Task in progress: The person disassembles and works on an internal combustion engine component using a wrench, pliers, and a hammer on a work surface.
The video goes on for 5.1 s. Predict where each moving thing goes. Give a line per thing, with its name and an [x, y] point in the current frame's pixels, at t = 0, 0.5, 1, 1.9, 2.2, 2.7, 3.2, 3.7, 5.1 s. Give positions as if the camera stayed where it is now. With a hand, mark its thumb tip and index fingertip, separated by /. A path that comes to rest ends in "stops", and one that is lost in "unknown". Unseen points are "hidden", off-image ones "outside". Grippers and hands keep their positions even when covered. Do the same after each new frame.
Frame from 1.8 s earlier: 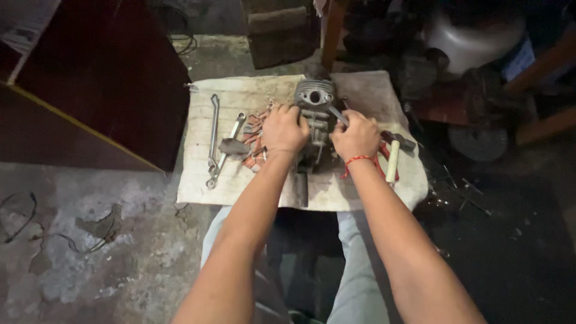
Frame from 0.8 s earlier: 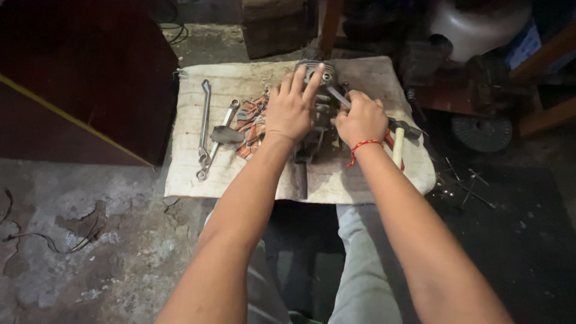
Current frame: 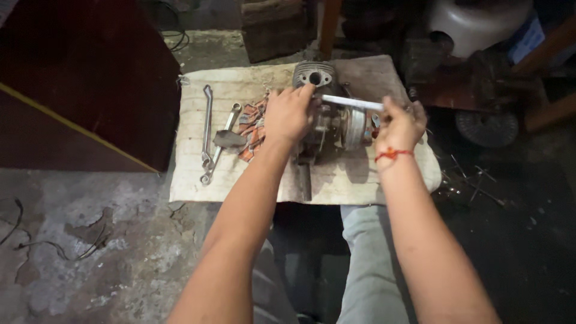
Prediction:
long silver offset ring wrench: [367, 105] [356, 73] [357, 74] [354, 64] [352, 63] [355, 61] [360, 66] [358, 67] [355, 69]
left hand: [317, 101]/[311, 92] [309, 113]/[318, 91] [312, 112]/[315, 95] [312, 113]/[314, 96] [312, 113]/[314, 96] [313, 113]/[313, 97] [311, 113]/[312, 99] [332, 129]/[322, 92] [328, 112]/[320, 92]
right hand: [384, 103]/[410, 99] [381, 36]/[358, 45] [392, 26]/[372, 35] outside/[365, 11] outside/[364, 14] [374, 10]/[356, 24] [396, 9]/[374, 39] [371, 13]/[365, 39] [382, 12]/[376, 38]

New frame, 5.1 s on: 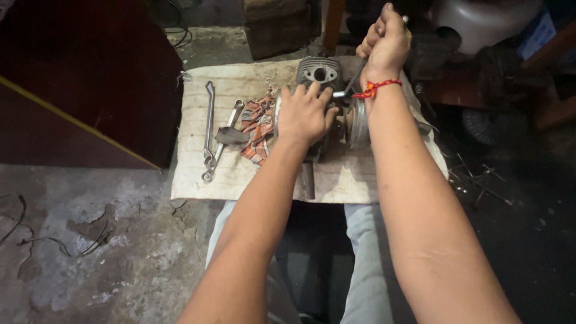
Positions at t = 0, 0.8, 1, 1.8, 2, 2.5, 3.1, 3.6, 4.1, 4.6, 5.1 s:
long silver offset ring wrench: [363, 65] [364, 65] [363, 66] [366, 67] [366, 69] [364, 69] [362, 74] [365, 85] [357, 120] [346, 126] [343, 133]
left hand: [334, 109]/[326, 88] [334, 109]/[327, 87] [334, 109]/[327, 86] [339, 124]/[333, 64] [340, 118]/[332, 63] [342, 115]/[330, 59] [338, 116]/[325, 59] [343, 114]/[329, 54] [335, 125]/[332, 58] [333, 115]/[335, 66] [332, 114]/[333, 87]
right hand: [392, 6]/[385, 33] [393, 8]/[386, 37] [393, 8]/[385, 38] [393, 10]/[387, 39] [391, 13]/[387, 41] [387, 16]/[384, 45] [394, 20]/[389, 46] [397, 50]/[389, 68] [366, 129]/[364, 142] [331, 151]/[338, 155] [332, 144]/[329, 135]

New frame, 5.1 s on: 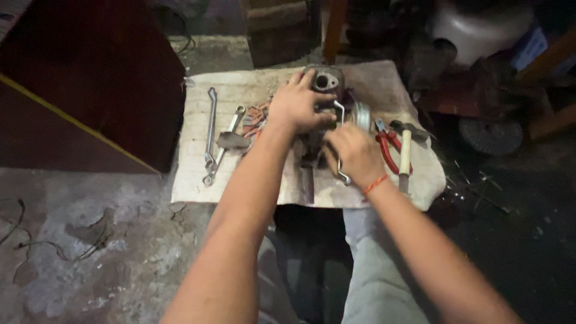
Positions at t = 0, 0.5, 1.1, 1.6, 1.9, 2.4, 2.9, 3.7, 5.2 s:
long silver offset ring wrench: [342, 140] [358, 140] [387, 73] [379, 78] [381, 77] [378, 73] [375, 80] [351, 148] [353, 91]
right hand: [332, 151]/[328, 143] [333, 136]/[340, 139] [391, 49]/[378, 72] [380, 50]/[371, 70] [386, 52]/[373, 74] [378, 51]/[361, 78] [372, 56]/[359, 83] [337, 138]/[341, 133] [342, 107]/[342, 99]

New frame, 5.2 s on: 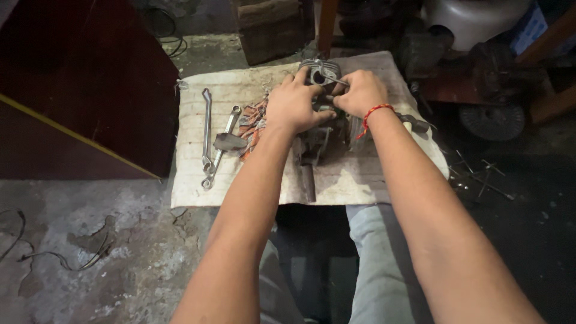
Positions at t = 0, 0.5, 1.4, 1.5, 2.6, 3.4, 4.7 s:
long silver offset ring wrench: [347, 85] [346, 86] [373, 101] [375, 101] [343, 84] stops
small gray engine with finned cylinder: [322, 112] [322, 112] [345, 117] [343, 115] [318, 109] stops
left hand: [331, 118]/[323, 93] [329, 119]/[322, 90] [347, 100]/[345, 86] [341, 103]/[338, 87] [297, 90]/[299, 87] stops
right hand: [337, 101]/[336, 94] [334, 98]/[339, 96] [364, 109]/[368, 105] [361, 106]/[366, 105] [334, 93]/[336, 93] stops

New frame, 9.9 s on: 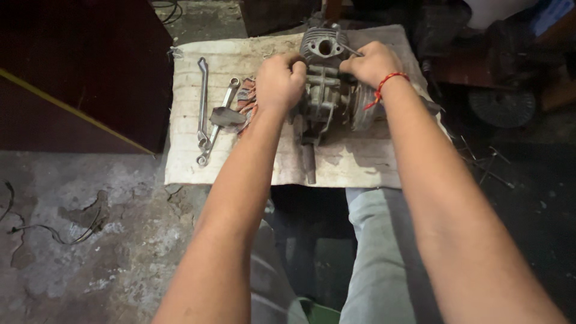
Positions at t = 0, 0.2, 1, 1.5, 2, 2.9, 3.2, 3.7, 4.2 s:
long silver offset ring wrench: [360, 56] [356, 53] [359, 53] [357, 58] [359, 58] [365, 53] [395, 22] [381, 38] [384, 33]
right hand: [343, 67]/[353, 68] [342, 65]/[352, 70] [341, 73]/[344, 68] [339, 77]/[346, 67] [342, 74]/[347, 71] [352, 50]/[360, 56] [386, 11]/[383, 24] [408, 5]/[378, 30] [410, 9]/[383, 12]

